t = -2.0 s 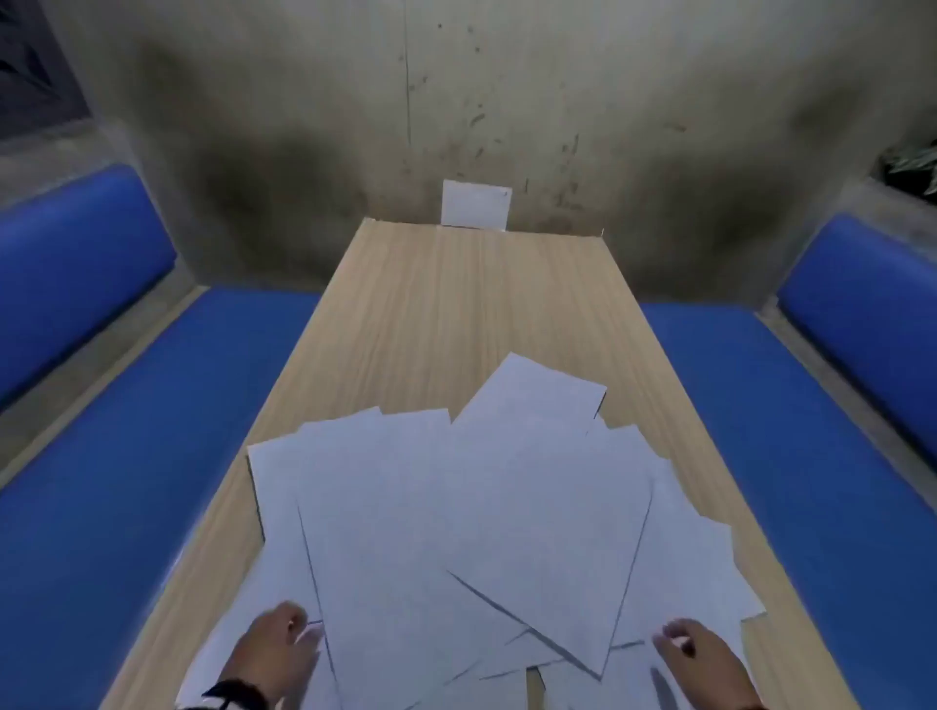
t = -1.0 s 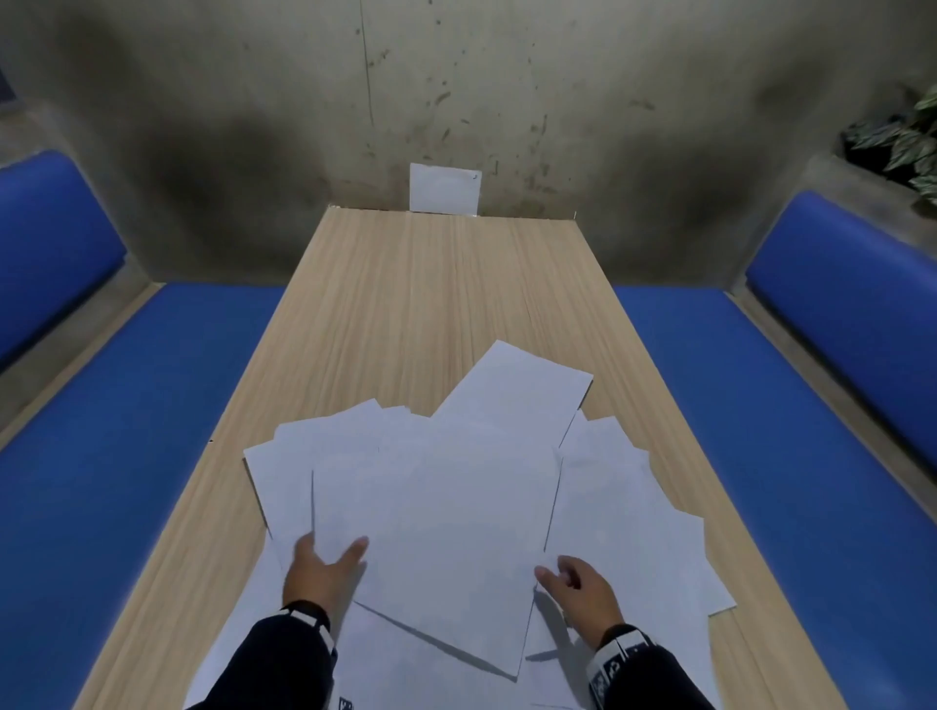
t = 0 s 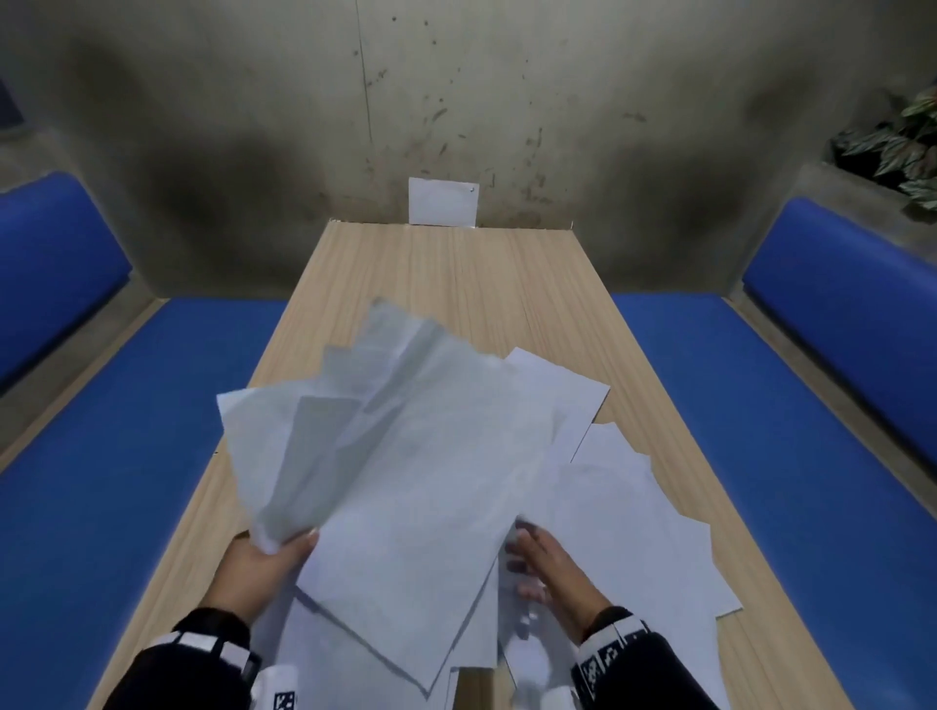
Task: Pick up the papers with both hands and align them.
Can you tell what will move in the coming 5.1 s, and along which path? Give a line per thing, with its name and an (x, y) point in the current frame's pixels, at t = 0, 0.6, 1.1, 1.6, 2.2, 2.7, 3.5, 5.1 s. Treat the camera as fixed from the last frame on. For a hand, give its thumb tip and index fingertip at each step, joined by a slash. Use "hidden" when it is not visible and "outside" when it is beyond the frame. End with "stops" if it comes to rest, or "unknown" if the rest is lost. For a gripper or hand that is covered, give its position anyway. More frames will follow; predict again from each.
pile of white paper sheets: (410, 490) (428, 514) (389, 562) (465, 583) (460, 584) (423, 593) (421, 565) (386, 555)
left hand: (322, 534)/(314, 530) (381, 542)/(362, 495) (337, 542)/(322, 529) (364, 572)/(351, 569) (358, 575)/(349, 571) (364, 574)/(357, 568) (368, 575)/(356, 568) (335, 590)/(315, 595)
right hand: (510, 530)/(501, 532) (499, 510)/(517, 462) (639, 556)/(692, 556) (628, 589)/(644, 592) (725, 570)/(718, 563) (827, 536)/(817, 527) (486, 571)/(484, 558) (505, 420)/(506, 417)

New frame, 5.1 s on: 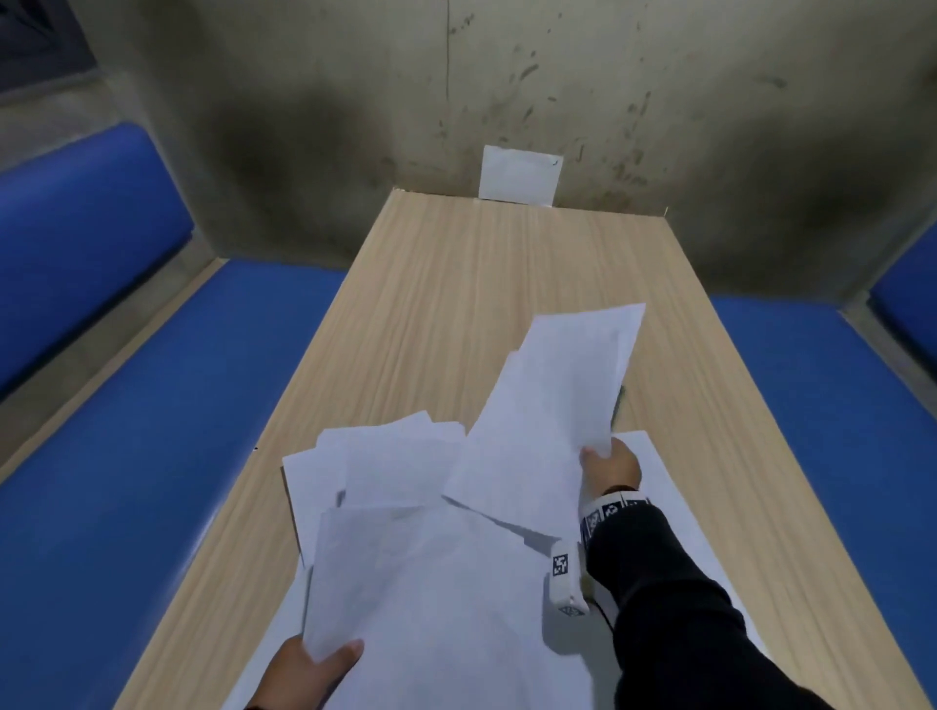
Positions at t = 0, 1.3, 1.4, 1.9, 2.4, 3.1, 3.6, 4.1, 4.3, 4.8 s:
pile of white paper sheets: (432, 600) (492, 679) (490, 671) (445, 625) (477, 622) (482, 621) (453, 647) (479, 622) (476, 610) (489, 572)
left hand: (373, 646)/(350, 632) outside/(407, 625) outside/(418, 641) (358, 624)/(365, 586) (324, 649)/(303, 609) (349, 655)/(349, 620) (369, 665)/(370, 634) (371, 612)/(374, 635) (400, 619)/(362, 612) (407, 637)/(414, 621)
right hand: (583, 453)/(583, 447) outside/(586, 619) (568, 681)/(574, 623) (595, 626)/(604, 598) (680, 655)/(715, 629) (610, 645)/(641, 628) (777, 556)/(777, 539) (573, 649)/(572, 622) (545, 630)/(589, 603) (530, 641)/(583, 591)

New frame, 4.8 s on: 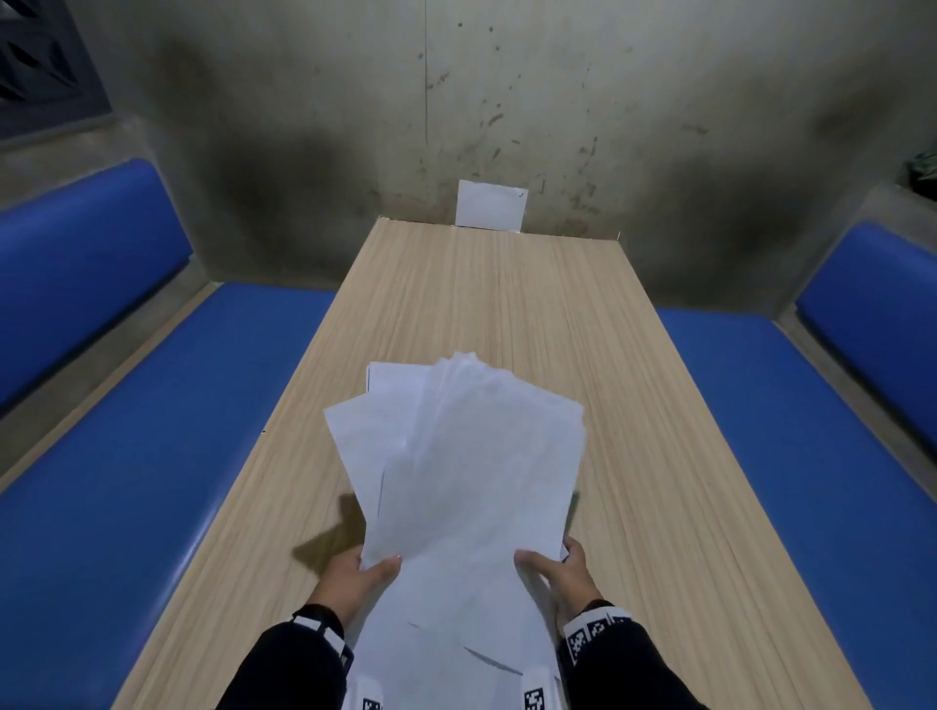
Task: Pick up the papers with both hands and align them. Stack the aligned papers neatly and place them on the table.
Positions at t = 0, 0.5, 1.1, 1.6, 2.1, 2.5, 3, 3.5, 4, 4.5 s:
pile of white paper sheets: (466, 512) (499, 381) (483, 461) (483, 497) (495, 488) (483, 499) (487, 504) (505, 518) (497, 500) (503, 501)
left hand: (399, 561)/(405, 550) (426, 476)/(408, 466) (426, 507)/(431, 502) (425, 501)/(418, 468) (427, 488)/(434, 457) (417, 497)/(405, 433) (419, 510)/(414, 465) (471, 457)/(482, 464) (378, 447)/(377, 442) (391, 512)/(386, 485)
right hand: (498, 558)/(545, 534) (586, 480)/(578, 448) (562, 518)/(568, 466) (622, 504)/(619, 483) (561, 475)/(573, 445) (560, 494)/(571, 452) (553, 502)/(557, 468) (562, 484)/(559, 478) (590, 502)/(601, 488) (590, 532)/(596, 505)

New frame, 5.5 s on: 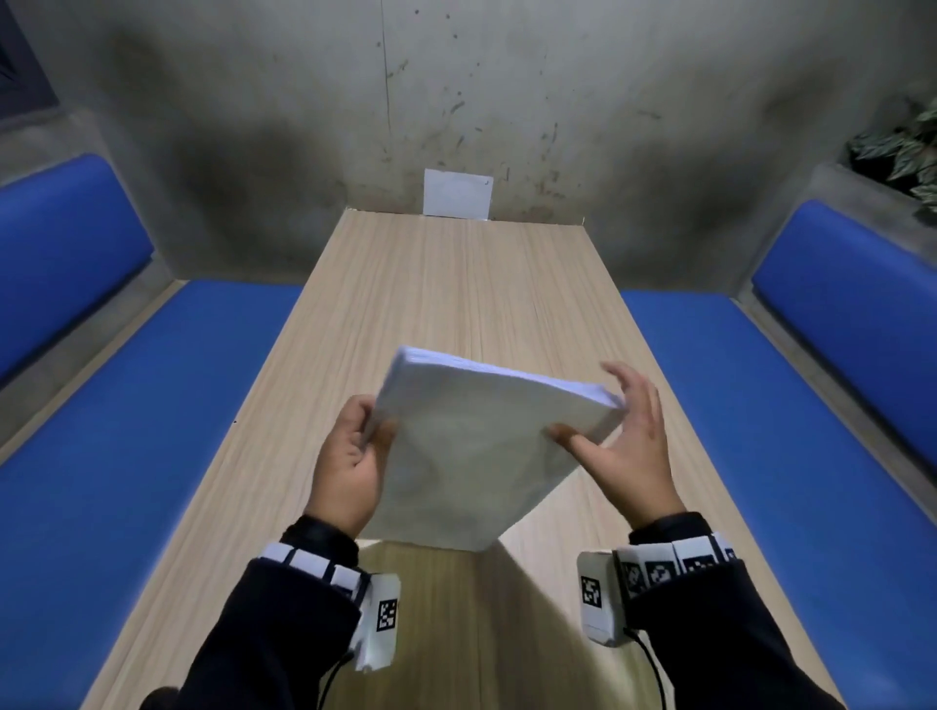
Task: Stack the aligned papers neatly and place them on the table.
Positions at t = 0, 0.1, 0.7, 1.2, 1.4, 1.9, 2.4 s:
pile of white paper sheets: (471, 449) (466, 447) (466, 460) (469, 467) (468, 463) (465, 535) (464, 570)
left hand: (398, 415)/(397, 417) (382, 414)/(382, 417) (388, 469)/(385, 446) (409, 495)/(388, 459) (399, 489)/(388, 463) (397, 524)/(380, 516) (392, 558)/(385, 565)
right hand: (551, 422)/(588, 368) (541, 443)/(584, 376) (529, 468)/(537, 431) (536, 509)/(530, 454) (536, 502)/(525, 471) (544, 541)/(540, 521) (536, 566)/(545, 558)

